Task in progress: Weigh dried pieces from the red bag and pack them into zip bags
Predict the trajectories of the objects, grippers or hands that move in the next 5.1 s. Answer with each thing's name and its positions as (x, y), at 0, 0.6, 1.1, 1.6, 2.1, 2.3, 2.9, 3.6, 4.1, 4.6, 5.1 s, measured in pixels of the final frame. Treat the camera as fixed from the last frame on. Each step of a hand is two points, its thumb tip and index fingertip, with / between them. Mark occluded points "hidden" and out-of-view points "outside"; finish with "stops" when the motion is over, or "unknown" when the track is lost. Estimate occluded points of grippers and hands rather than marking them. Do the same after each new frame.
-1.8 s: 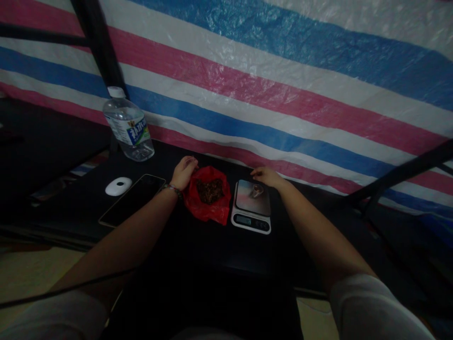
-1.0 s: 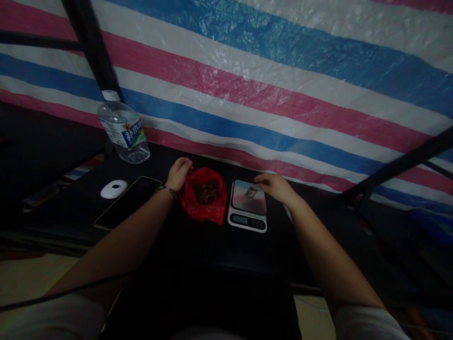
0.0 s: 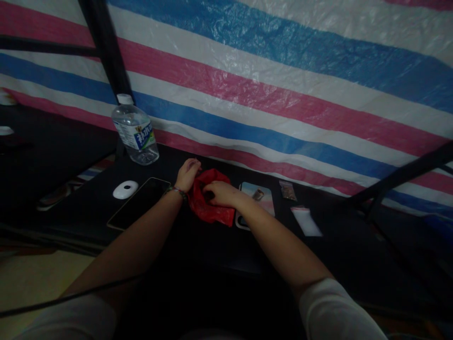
right hand: (209, 202)/(204, 197) (213, 193)/(206, 194) (212, 200)/(207, 199) (214, 200)/(207, 197) (214, 196)/(209, 195) (216, 193)/(210, 193) (264, 190)/(259, 189) (262, 190)/(258, 187) (261, 188)/(259, 189) (261, 187)/(259, 188) (236, 185)/(233, 185)

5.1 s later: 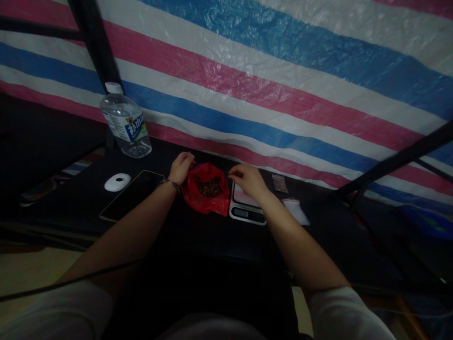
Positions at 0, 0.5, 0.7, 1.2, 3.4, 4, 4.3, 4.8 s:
small clear zip bag: hidden hidden hidden hidden (182, 142) (237, 179) (244, 186) (246, 189)
left hand: (194, 156)/(193, 157) (194, 156)/(193, 157) (194, 156)/(193, 157) (194, 156)/(193, 157) (197, 143)/(186, 133) (245, 182)/(240, 173) (249, 193)/(247, 180) (254, 199)/(248, 187)
right hand: (230, 177)/(226, 177) (245, 178)/(244, 179) (246, 185)/(249, 184) (244, 184)/(247, 183) (273, 172)/(268, 171) (253, 192)/(255, 177) (256, 190)/(257, 181) (254, 192)/(259, 180)

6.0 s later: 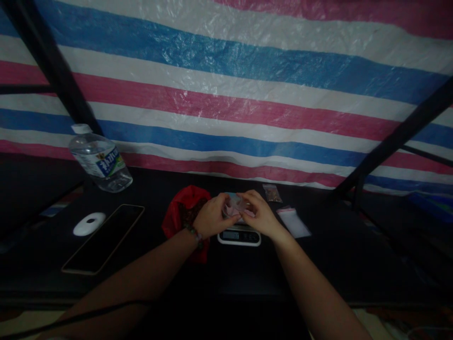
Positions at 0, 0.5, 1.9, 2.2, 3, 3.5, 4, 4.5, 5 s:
left hand: (239, 216)/(232, 204) (234, 216)/(232, 204) (240, 225)/(236, 212) (239, 225)/(242, 211) (239, 217)/(239, 209) (239, 212)/(238, 202) (240, 217)/(241, 214) (234, 205)/(234, 205) (230, 200)/(228, 200)
right hand: (243, 213)/(237, 195) (241, 208)/(242, 199) (242, 211)/(234, 208) (245, 207)/(247, 208) (243, 204)/(244, 201) (239, 210)/(238, 201) (242, 207)/(240, 203) (242, 205)/(243, 204) (244, 202)/(246, 202)

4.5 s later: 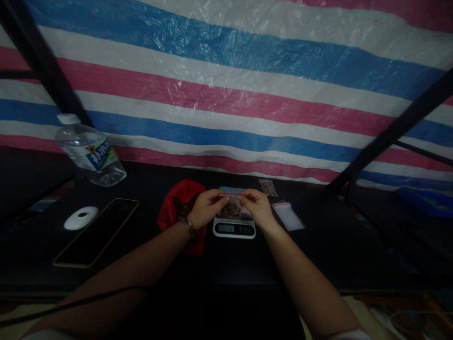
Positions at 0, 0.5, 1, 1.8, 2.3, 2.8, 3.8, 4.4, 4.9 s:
small clear zip bag: (231, 204) (230, 200) (231, 205) (231, 210) (233, 205) (264, 178) (258, 186) stops
left hand: (230, 199)/(229, 199) (226, 194)/(223, 193) (228, 198)/(226, 198) (230, 205)/(230, 206) (227, 198)/(225, 198) (224, 196)/(226, 193) (192, 209)/(203, 200) (201, 202)/(207, 199) (208, 205)/(207, 202)
right hand: (238, 199)/(239, 198) (240, 196)/(241, 196) (236, 201)/(237, 201) (232, 205)/(232, 207) (242, 196)/(240, 199) (268, 179)/(265, 179) (238, 198)/(238, 187) (235, 200)/(236, 185) (237, 202)/(237, 191)

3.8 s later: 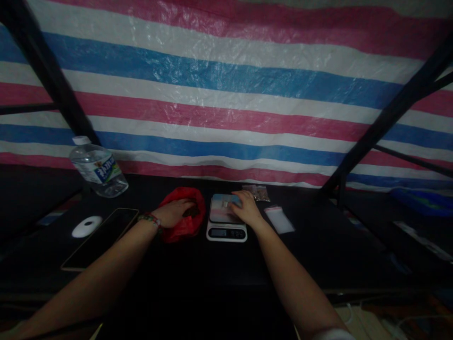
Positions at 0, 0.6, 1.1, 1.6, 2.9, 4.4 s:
small clear plastic cup: (226, 203) (225, 204) (229, 206) (230, 206) (230, 206) (215, 210)
left hand: (187, 215)/(198, 207) (197, 209)/(202, 206) (202, 212)/(202, 209) (199, 204)/(198, 207) (203, 202)/(198, 210) (200, 186)/(200, 190)
right hand: (231, 204)/(230, 194) (227, 206)/(228, 192) (229, 207)/(229, 198) (229, 209)/(229, 196) (229, 210)/(228, 199) (210, 216)/(215, 210)

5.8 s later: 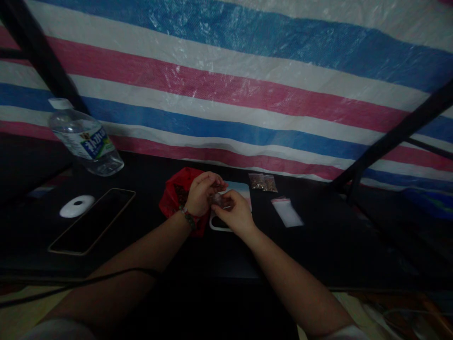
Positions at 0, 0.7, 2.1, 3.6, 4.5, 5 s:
small clear plastic cup: (221, 199) (224, 199) (237, 188) (226, 194) (198, 198) (198, 197)
handful of brown dried pieces: (214, 190) (223, 198) (237, 189) (225, 195) (198, 199) hidden
handful of brown dried pieces: hidden hidden hidden hidden (182, 181) (191, 189)
left hand: (217, 178)/(217, 185) (216, 174)/(220, 185) (192, 194)/(195, 199) (203, 188)/(201, 190) (180, 169)/(185, 169) (189, 173)/(197, 178)
right hand: (214, 206)/(220, 202) (213, 205)/(221, 198) (232, 192)/(235, 180) (220, 202)/(224, 186) (191, 205)/(192, 191) (190, 201)/(197, 196)

